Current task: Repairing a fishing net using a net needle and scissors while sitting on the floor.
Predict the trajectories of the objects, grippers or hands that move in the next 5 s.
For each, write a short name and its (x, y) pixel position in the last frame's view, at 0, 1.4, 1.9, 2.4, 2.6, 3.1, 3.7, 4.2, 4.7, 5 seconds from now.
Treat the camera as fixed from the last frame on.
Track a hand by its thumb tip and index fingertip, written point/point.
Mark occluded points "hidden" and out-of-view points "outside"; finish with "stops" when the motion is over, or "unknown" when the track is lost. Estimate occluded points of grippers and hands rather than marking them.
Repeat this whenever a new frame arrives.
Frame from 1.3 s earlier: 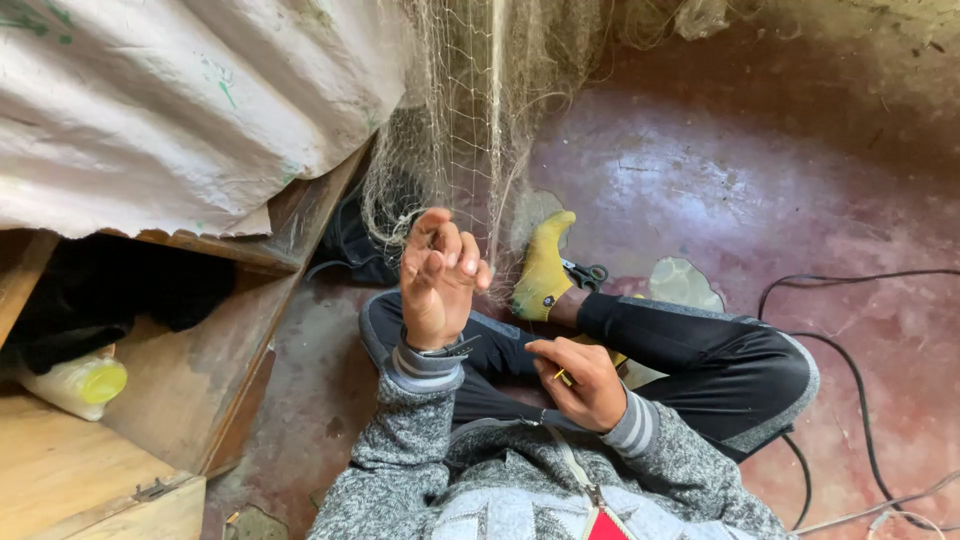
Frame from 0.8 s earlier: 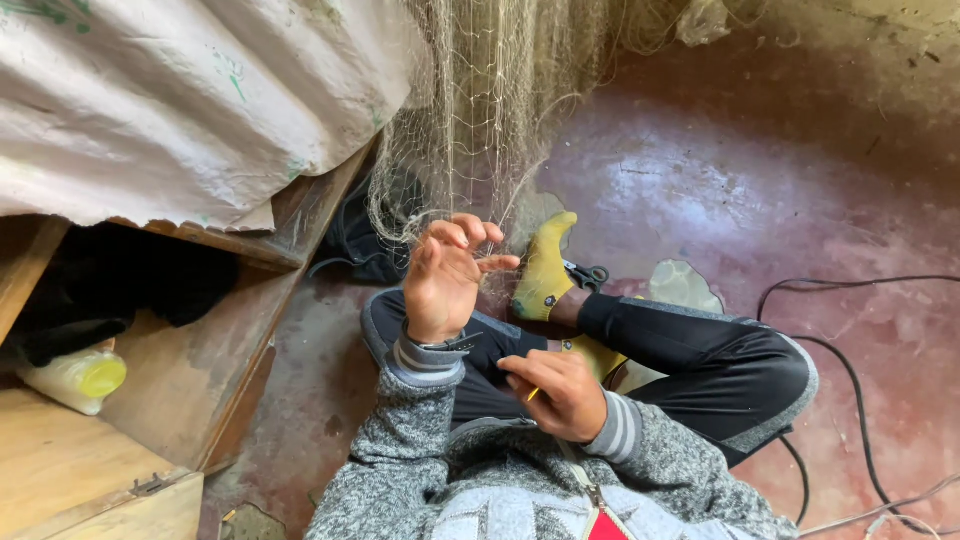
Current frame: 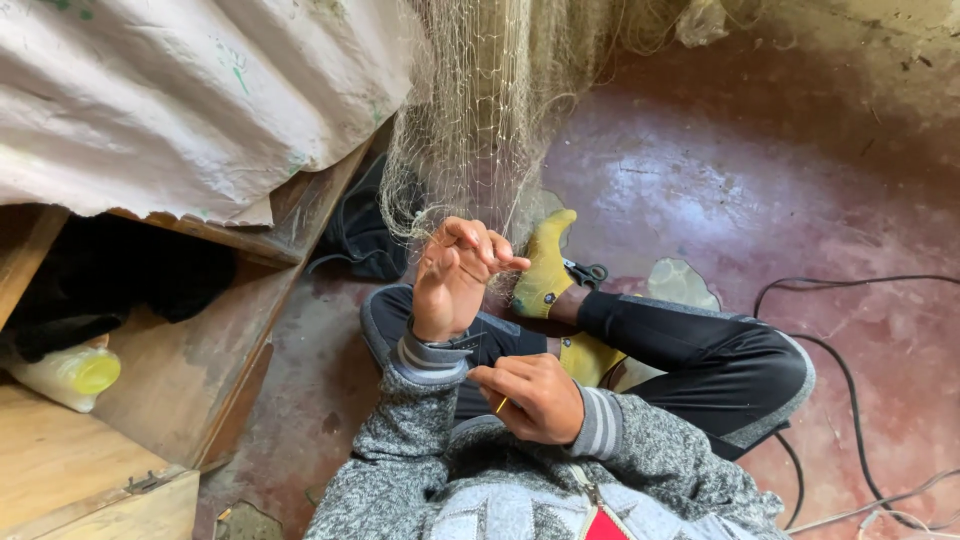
yellow net needle: (502, 403) (504, 230) (512, 242) (479, 266) (501, 280) (515, 246) (369, 242) (194, 277) (493, 187) (490, 203)
fishing net: (480, 117) (456, 121) (459, 122) (464, 119) (458, 119) (464, 126) (382, 218) (475, 195) (460, 117) (460, 121)
left hand: (453, 255)/(473, 246) (445, 263)/(467, 247) (453, 267)/(471, 249) (459, 271)/(470, 254) (463, 275)/(468, 258) (488, 255)/(486, 224) (456, 234)/(442, 232) (456, 233)/(447, 230) (451, 228)/(454, 228) (461, 226)/(465, 223)
right hand: (494, 389)/(469, 375) (524, 221)/(505, 225) (510, 230)/(504, 231) (491, 255)/(477, 251) (511, 289)/(499, 286) (540, 228)/(538, 211) (368, 247)/(359, 213) (339, 218)/(299, 215) (508, 178)/(497, 178) (503, 198)/(494, 199)

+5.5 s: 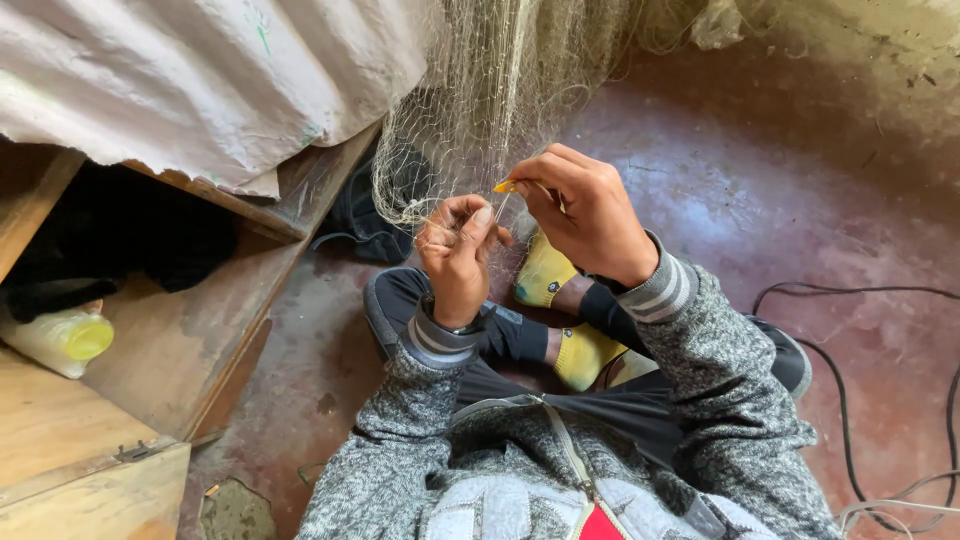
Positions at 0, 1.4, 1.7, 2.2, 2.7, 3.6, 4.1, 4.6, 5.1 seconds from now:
yellow net needle: (507, 186) (512, 189) (521, 198) (522, 207) (522, 221) (550, 213) (537, 216) (520, 261) (693, 198)
fishing net: (486, 102) (501, 107) (494, 108) (496, 106) (494, 108) (502, 104) (503, 103) (506, 104) (494, 112)
left hand: (486, 210)/(489, 207) (481, 212)/(492, 209) (481, 211)/(489, 212) (478, 213)/(489, 215) (481, 218)/(486, 217) (487, 236)/(493, 221) (480, 221)/(496, 222) (486, 225)/(500, 223) (479, 243)/(456, 206)
right hand: (522, 182)/(513, 184) (529, 189)/(520, 187) (515, 193)/(509, 189) (502, 216)/(512, 208) (485, 242)/(511, 202) (549, 212)/(541, 205) (537, 213)/(529, 210) (523, 250)/(512, 247) (613, 208)/(634, 173)

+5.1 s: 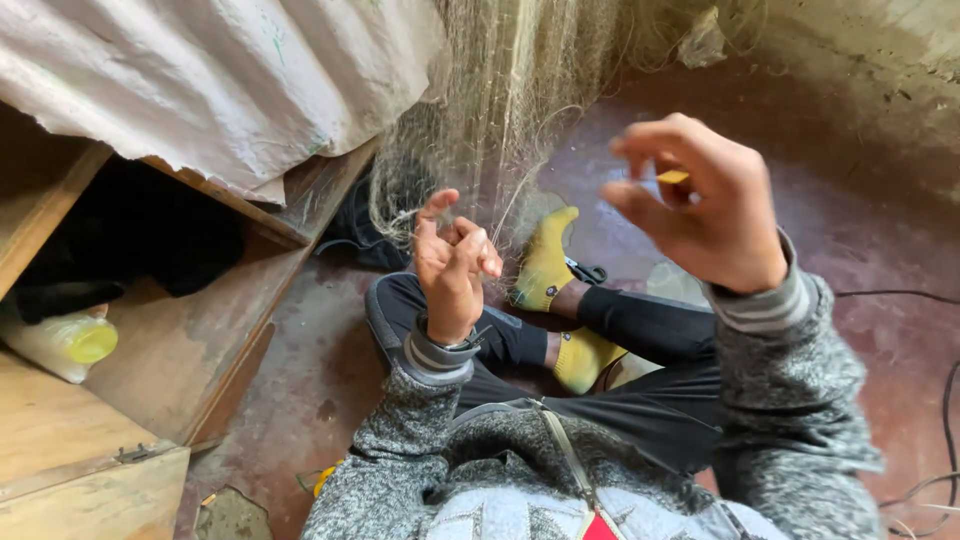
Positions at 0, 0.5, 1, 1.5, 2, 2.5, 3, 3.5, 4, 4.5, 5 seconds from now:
yellow net needle: (674, 177) (621, 143) (621, 64) (630, 29) (594, 118) (548, 223) (548, 223) (532, 248) (535, 179) (492, 151) (508, 151)
fishing net: (492, 111) (487, 111) (479, 114) (479, 113) (473, 105) (477, 104) (477, 105) (473, 108) (469, 109) stops
left hand: (479, 233)/(457, 200) (496, 221)/(499, 218) (492, 214)/(495, 212) (491, 205)/(493, 206) (473, 186)/(471, 182) (479, 196)/(477, 197) (491, 192)/(481, 199) (490, 196)/(480, 204) (484, 193)/(475, 200) (472, 188)/(460, 197) (466, 182)/(455, 191)
right hand: (601, 189)/(620, 157) (558, 153)/(541, 159) (550, 77)/(537, 88) (564, 29)/(549, 39) (539, 118)/(522, 134) (547, 228)/(537, 217) (544, 232)/(533, 229) (533, 249)/(506, 241) (543, 177)/(513, 175) (514, 129)/(501, 132) (535, 140)/(514, 137)

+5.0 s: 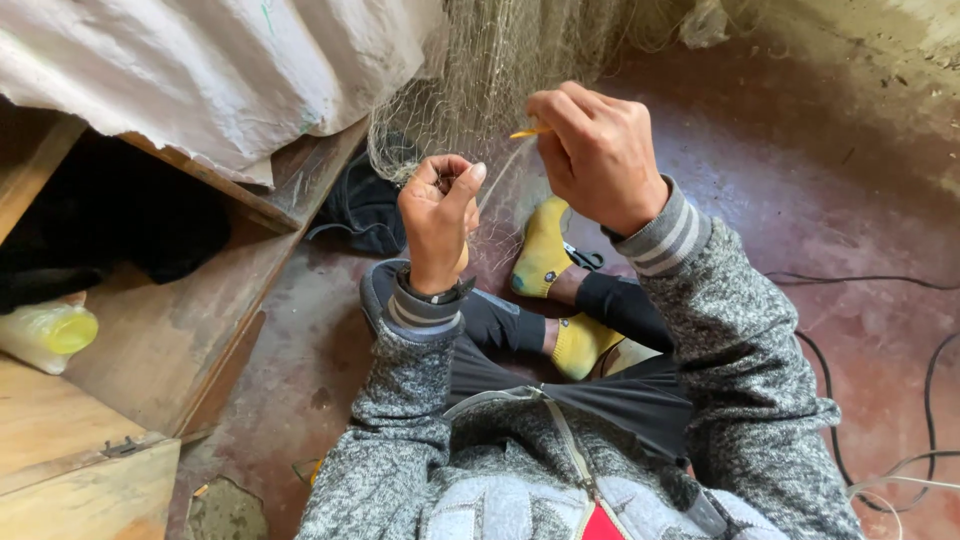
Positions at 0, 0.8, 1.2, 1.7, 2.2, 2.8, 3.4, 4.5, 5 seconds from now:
yellow net needle: (528, 133) (421, 300) (574, 208) (522, 177) (536, 185) (647, 150) (623, 87) (503, 193) (503, 194)
fishing net: (480, 87) (495, 85) (490, 93) (497, 91) (507, 90) (503, 94) (498, 95) (473, 99) (476, 92)
left hand: (478, 166)/(466, 175) (461, 185)/(476, 178) (458, 183)/(473, 186) (468, 187)/(480, 190) (478, 187)/(492, 194) (469, 187)/(481, 196) (451, 188)/(467, 201) (428, 201)/(445, 203) (434, 200)/(451, 201)
right hand: (558, 122)/(536, 119) (431, 271)/(413, 244) (555, 209)/(547, 180) (524, 182)/(516, 177) (530, 181)/(524, 171) (656, 143)/(642, 142) (669, 97)/(631, 96) (511, 193)/(502, 192) (508, 198)/(498, 194)

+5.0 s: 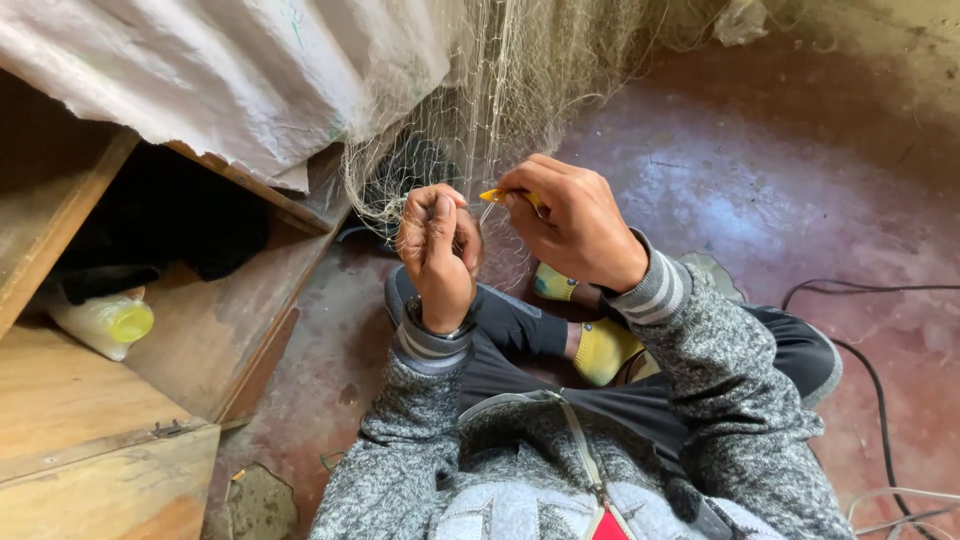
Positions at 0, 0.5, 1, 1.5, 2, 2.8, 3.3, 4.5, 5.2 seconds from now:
yellow net needle: (507, 197) (512, 203) (471, 194) (642, 169) (508, 189) (495, 196) (512, 203) (654, 208) (571, 287)
fishing net: (480, 98) (488, 99) (500, 94) (500, 99) (485, 98) (479, 101) (486, 100) stops
left hand: (440, 203)/(457, 204) (454, 195)/(473, 199) (484, 199)/(497, 199) (477, 189)/(490, 201) (447, 193)/(463, 206) (441, 204)/(463, 209) (450, 199)/(470, 207) (466, 207)/(489, 204) (462, 209)/(481, 214)
right hand: (512, 200)/(503, 196) (512, 205)/(499, 201) (497, 195)/(472, 182) (637, 174)/(627, 180) (530, 186)/(510, 187) (510, 196)/(497, 193) (508, 205)/(498, 204) (618, 216)/(619, 195) (570, 300)/(543, 286)

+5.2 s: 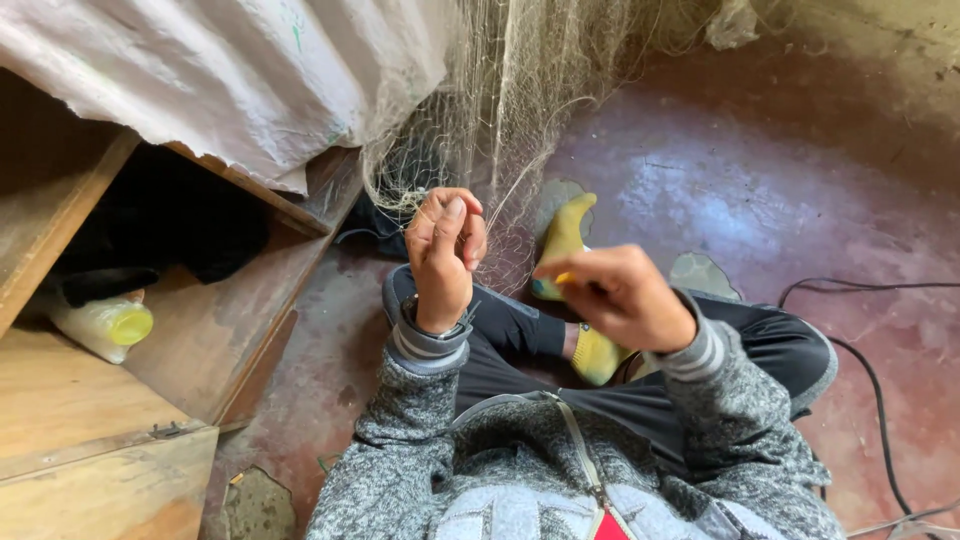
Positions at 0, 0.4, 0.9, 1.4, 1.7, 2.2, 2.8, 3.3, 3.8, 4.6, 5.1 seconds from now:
yellow net needle: (564, 278) (558, 289) (609, 217) (537, 239) (529, 250) (549, 228) (522, 189) (517, 169) (573, 176) (577, 177) hidden
fishing net: (486, 98) (486, 101) (492, 100) (492, 101) (502, 96) (485, 100) (465, 99) (462, 92) (490, 79) (504, 62) (486, 59)
left hand: (458, 203)/(476, 208) (460, 203)/(475, 212) (468, 209)/(482, 215) (492, 200)/(501, 195) (507, 201)/(510, 204) (458, 199)/(476, 198) (435, 214)/(451, 217) (404, 213)/(424, 218) (451, 197)/(454, 176) (437, 203)/(474, 180) (432, 230)/(480, 184)
right hand: (564, 290)/(537, 276) (553, 298)/(525, 297) (591, 223)/(578, 222) (511, 244)/(502, 235) (518, 255)/(507, 250) (527, 232)/(515, 229) (501, 193)/(487, 190) (498, 181)/(499, 179) (555, 185)/(557, 186) (566, 165)/(548, 154) (554, 132)/(515, 91)

